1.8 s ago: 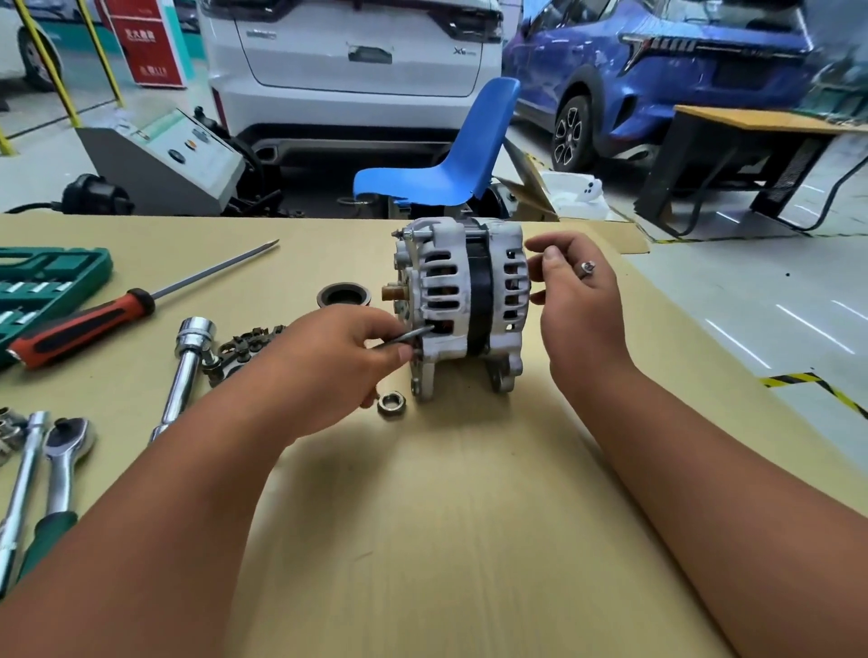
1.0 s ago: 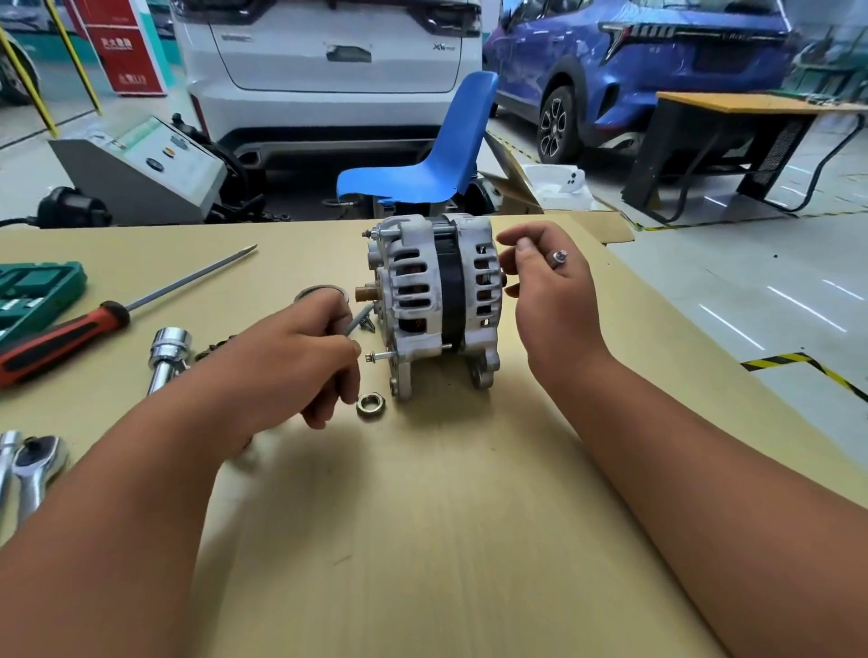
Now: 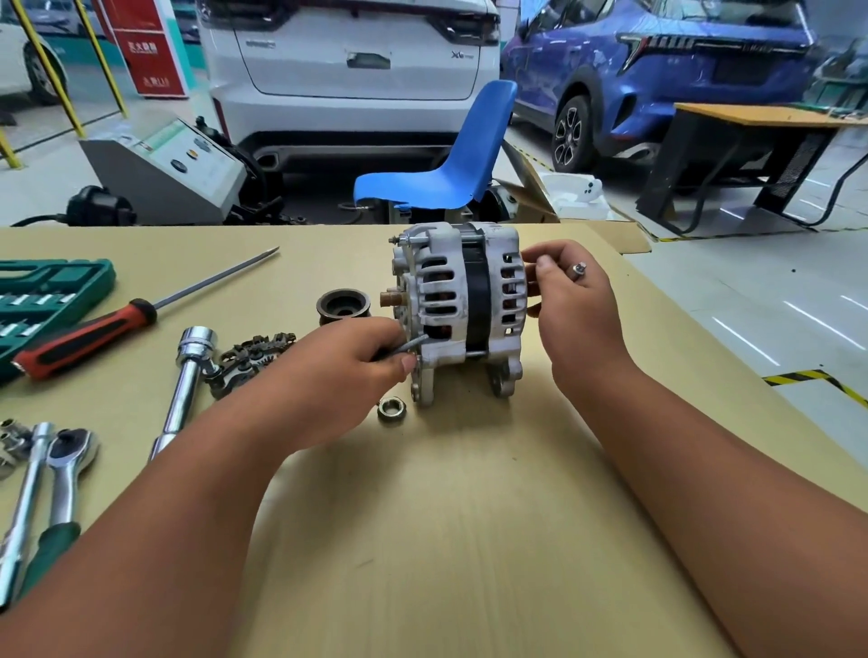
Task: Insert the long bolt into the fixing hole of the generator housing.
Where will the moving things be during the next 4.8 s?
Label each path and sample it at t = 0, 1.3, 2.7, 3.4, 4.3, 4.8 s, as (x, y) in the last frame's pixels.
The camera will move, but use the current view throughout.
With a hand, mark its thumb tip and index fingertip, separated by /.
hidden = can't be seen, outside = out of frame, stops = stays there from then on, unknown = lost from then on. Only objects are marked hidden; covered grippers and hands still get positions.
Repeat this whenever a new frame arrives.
silver alternator (generator): (461, 298) (507, 328) (511, 326) (508, 326) (507, 327) (494, 335)
long steel bolt: (404, 347) hidden hidden (433, 389) (440, 381) (444, 375)
long steel bolt: (576, 271) (622, 265) (623, 266) (624, 264) (619, 263) (536, 218)
left hand: (409, 355)/(391, 373) (403, 374)/(405, 388) (421, 378)/(419, 368) (416, 397)/(401, 391) (425, 366)/(421, 374) (422, 275)/(429, 324)
right hand: (547, 262)/(521, 263) (571, 269)/(555, 258) (570, 273)/(558, 261) (572, 270)/(557, 259) (573, 272)/(557, 260) (529, 225)/(529, 216)

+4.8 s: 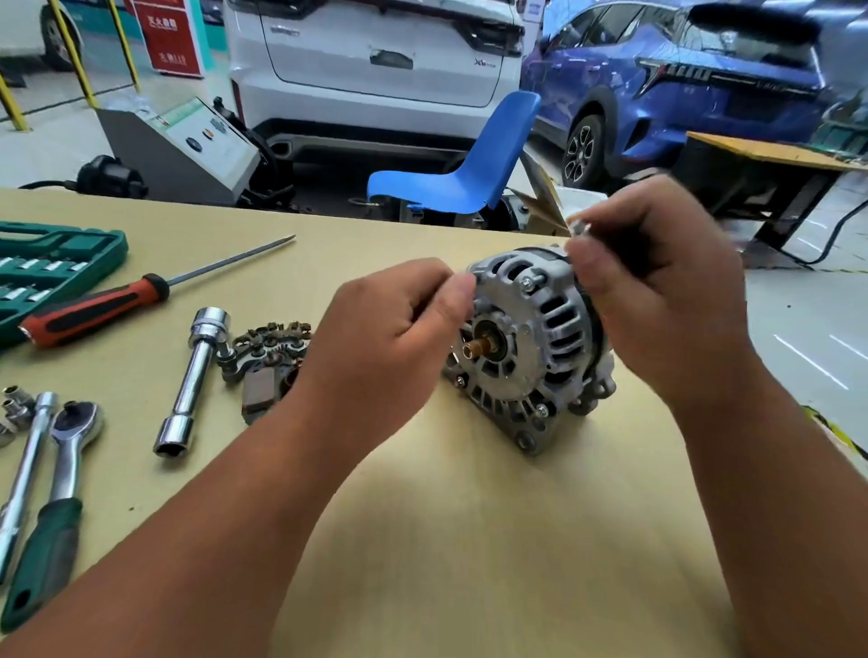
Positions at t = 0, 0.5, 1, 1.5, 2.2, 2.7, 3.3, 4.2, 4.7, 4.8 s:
long steel bolt: (580, 228) (508, 290) (407, 276) (414, 287) (420, 300) (423, 292) (437, 280) hidden hidden hidden
left hand: (459, 274)/(458, 325) (463, 287)/(455, 332) (373, 269)/(355, 319) (376, 277)/(371, 329) (396, 307)/(374, 341) (401, 292)/(383, 329) (433, 285)/(434, 270) (498, 377)/(465, 222) (525, 394)/(486, 242) (536, 391)/(483, 233)
right hand: (572, 234)/(573, 225) (530, 276)/(525, 251) (620, 261)/(596, 272) (616, 260)/(591, 274) (588, 278)/(573, 296) (588, 280)/(570, 295) (584, 274)/(579, 308) (561, 362)/(529, 261) (580, 350)/(556, 250) (578, 341)/(564, 245)

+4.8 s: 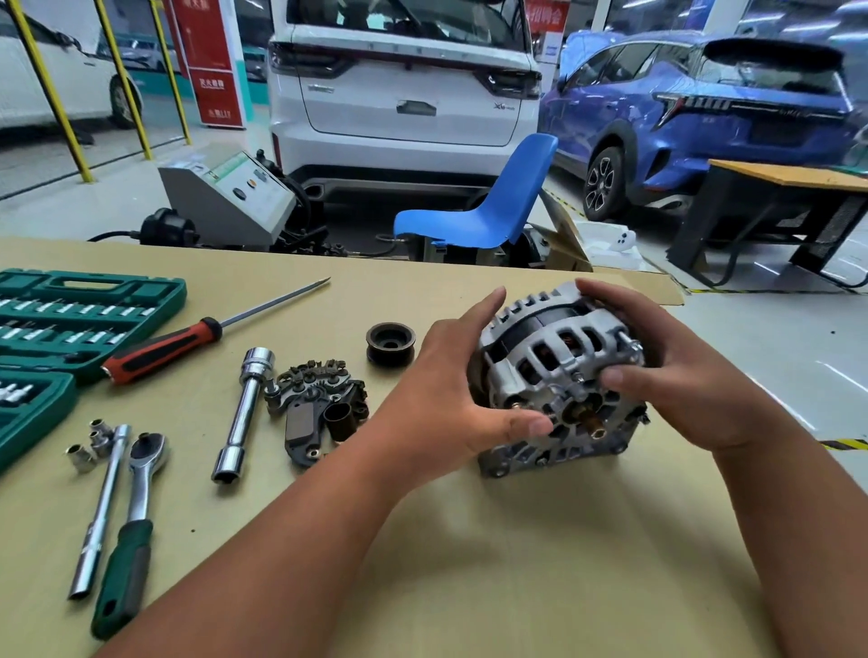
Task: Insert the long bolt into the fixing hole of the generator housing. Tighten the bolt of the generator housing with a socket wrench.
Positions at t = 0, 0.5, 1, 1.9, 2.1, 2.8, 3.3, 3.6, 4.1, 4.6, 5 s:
silver alternator (generator): (563, 380) (557, 372) (538, 369) stops
thin socket extension bar: (108, 482) (108, 482) (113, 456) (124, 395) (165, 391) (138, 403) (211, 461) (265, 544) (288, 517) (261, 446) (283, 429)
deep chrome socket: (84, 573) (84, 573) (101, 560) (136, 534) (203, 494) hidden hidden hidden hidden (143, 399) (142, 399)
left hand: (555, 428)/(504, 283) (548, 406)/(493, 289) (252, 390)/(258, 395) (136, 449)/(137, 477) (179, 439)/(175, 467) (155, 351)/(147, 376) (175, 386)/(173, 422) (266, 423)/(261, 437) (276, 416)/(264, 425) (122, 369)/(137, 384) (98, 349)/(85, 353)

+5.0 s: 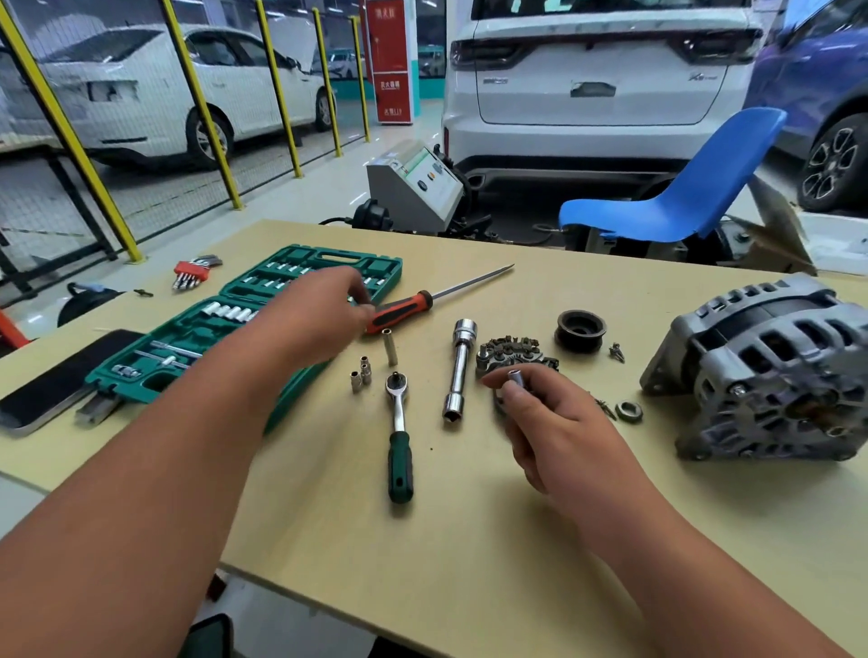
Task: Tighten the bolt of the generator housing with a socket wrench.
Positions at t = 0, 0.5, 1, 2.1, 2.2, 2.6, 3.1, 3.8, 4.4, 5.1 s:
silver alternator (generator): (762, 369) (762, 369) (762, 369) (762, 369) (795, 376) (761, 380) (728, 411) (694, 386) (706, 410) (693, 410)
thin socket extension bar: (517, 383) (527, 436) (502, 376) outside outside outside outside outside outside outside
short chrome socket: (357, 381) (340, 373) (433, 371) (778, 266) outside outside (839, 309) (821, 314) (816, 329) (807, 330)
left hand: (372, 305)/(367, 307) (352, 371)/(351, 376) (419, 369)/(427, 369) (739, 334)/(711, 289) outside/(839, 256) outside/(826, 265) outside (747, 338)/(747, 283) (734, 359)/(722, 300) (718, 353)/(706, 308)
right hand: (506, 382)/(483, 388) (514, 366)/(493, 379) (532, 373)/(522, 371) outside outside outside outside outside outside outside

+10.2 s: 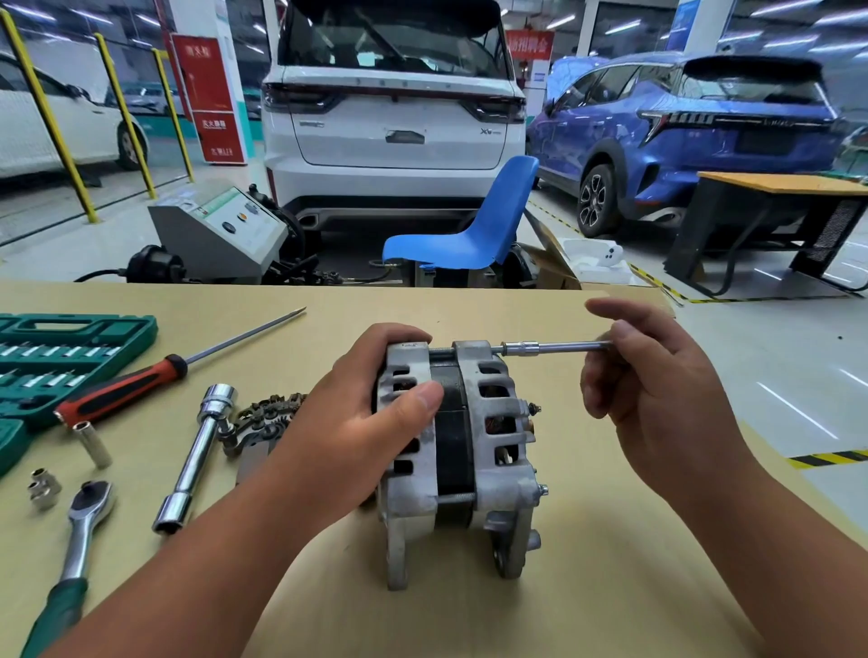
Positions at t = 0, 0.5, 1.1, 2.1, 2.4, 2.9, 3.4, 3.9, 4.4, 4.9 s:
right hand: (614, 331)/(586, 303) (610, 340)/(585, 306) (608, 339)/(586, 302) (610, 332)/(579, 305) (603, 335)/(584, 297) (608, 326)/(581, 312) (602, 344)/(586, 299) (603, 330)/(584, 302) (609, 323)/(580, 312) (609, 341)/(582, 309)

